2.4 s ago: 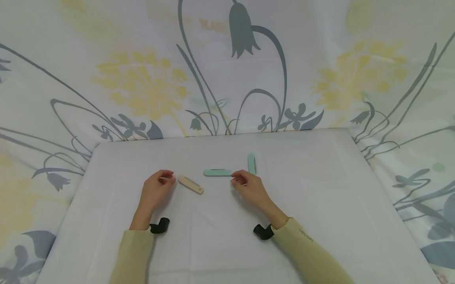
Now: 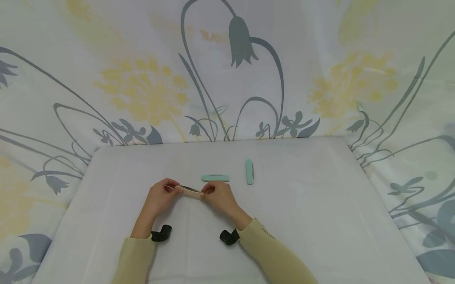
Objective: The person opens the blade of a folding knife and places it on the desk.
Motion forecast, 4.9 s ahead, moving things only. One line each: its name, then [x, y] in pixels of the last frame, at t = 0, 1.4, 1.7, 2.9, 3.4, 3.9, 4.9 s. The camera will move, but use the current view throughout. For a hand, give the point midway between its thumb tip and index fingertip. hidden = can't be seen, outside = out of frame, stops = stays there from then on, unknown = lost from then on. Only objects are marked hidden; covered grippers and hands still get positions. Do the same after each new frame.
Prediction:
beige folding knife: [190, 192] [223, 196] [222, 197] [229, 195] [231, 198] [230, 197] [225, 194]
left hand: [183, 186] [221, 195] [223, 195] [224, 193] [225, 194] [222, 193] [217, 194]
right hand: [204, 194] [228, 192] [226, 193] [237, 179] [233, 181] [237, 180] [253, 178]

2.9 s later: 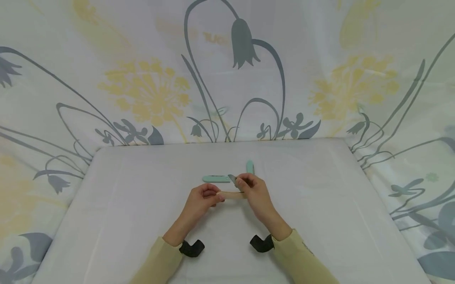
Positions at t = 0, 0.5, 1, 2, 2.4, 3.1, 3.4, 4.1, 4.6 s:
beige folding knife: [230, 196] [232, 199] [231, 198] [226, 194] [228, 194] [225, 195] [225, 198] [225, 204] [225, 203]
left hand: [225, 193] [225, 194] [223, 193] [218, 194] [220, 199] [216, 196] [214, 197] stops
right hand: [238, 179] [234, 181] [238, 180] [254, 178] [259, 179] [258, 182] [259, 192] [259, 201] [259, 200]

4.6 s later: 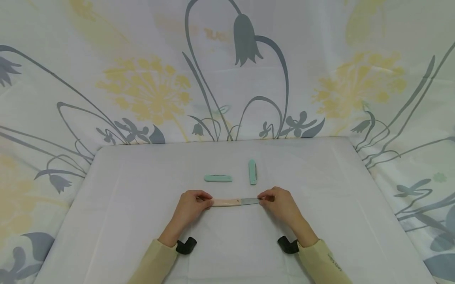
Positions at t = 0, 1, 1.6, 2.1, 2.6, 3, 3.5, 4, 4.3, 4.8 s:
mint green folding knife: [218, 178] [218, 178] [217, 179] [217, 179] [218, 181] [219, 185] [222, 188] [225, 195] stops
left hand: [214, 200] [205, 177] [207, 177] [207, 178] [209, 182] [210, 185] [214, 187] [220, 193] [224, 195] [224, 195]
right hand: [261, 200] [243, 177] [233, 177] [232, 178] [232, 179] [234, 181] [238, 185] [234, 191] stops

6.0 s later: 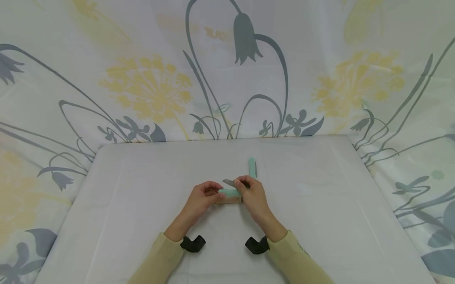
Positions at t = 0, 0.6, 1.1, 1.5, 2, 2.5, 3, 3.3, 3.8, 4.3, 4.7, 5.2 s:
left hand: [226, 192] [227, 194] [226, 193] [224, 191] [221, 189] [221, 190] [221, 194] [222, 199] [222, 195] [217, 187] [215, 189] [215, 190]
right hand: [236, 181] [228, 185] [232, 183] [240, 180] [252, 180] [257, 179] [261, 177] [263, 177] [263, 175] [262, 181] [260, 186] [260, 190]

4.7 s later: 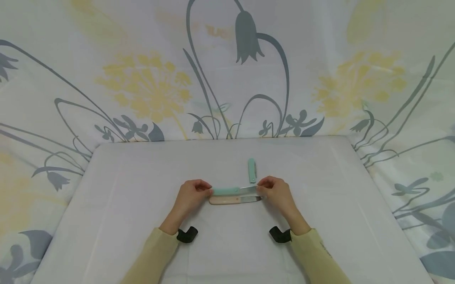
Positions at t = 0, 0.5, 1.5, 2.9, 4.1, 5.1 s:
mint green folding knife: [252, 170] [252, 170] [252, 170] [245, 174] [240, 173] [237, 191]
left hand: [214, 189] [215, 191] [217, 183] [241, 167] [235, 167] [229, 188]
right hand: [259, 187] [260, 190] [264, 178] [253, 179] [254, 175] [252, 186]

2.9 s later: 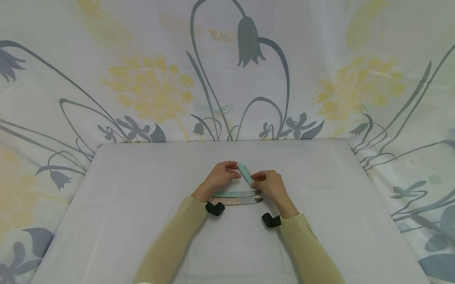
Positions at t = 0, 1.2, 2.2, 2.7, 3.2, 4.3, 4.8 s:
mint green folding knife: [246, 174] [241, 173] [238, 190] [238, 198] [237, 199] [240, 196] [241, 203]
left hand: [241, 168] [236, 168] [230, 188] [231, 195] [233, 197] [236, 194] [235, 199]
right hand: [254, 180] [255, 176] [252, 187] [241, 190] [240, 194] [243, 184] [237, 184]

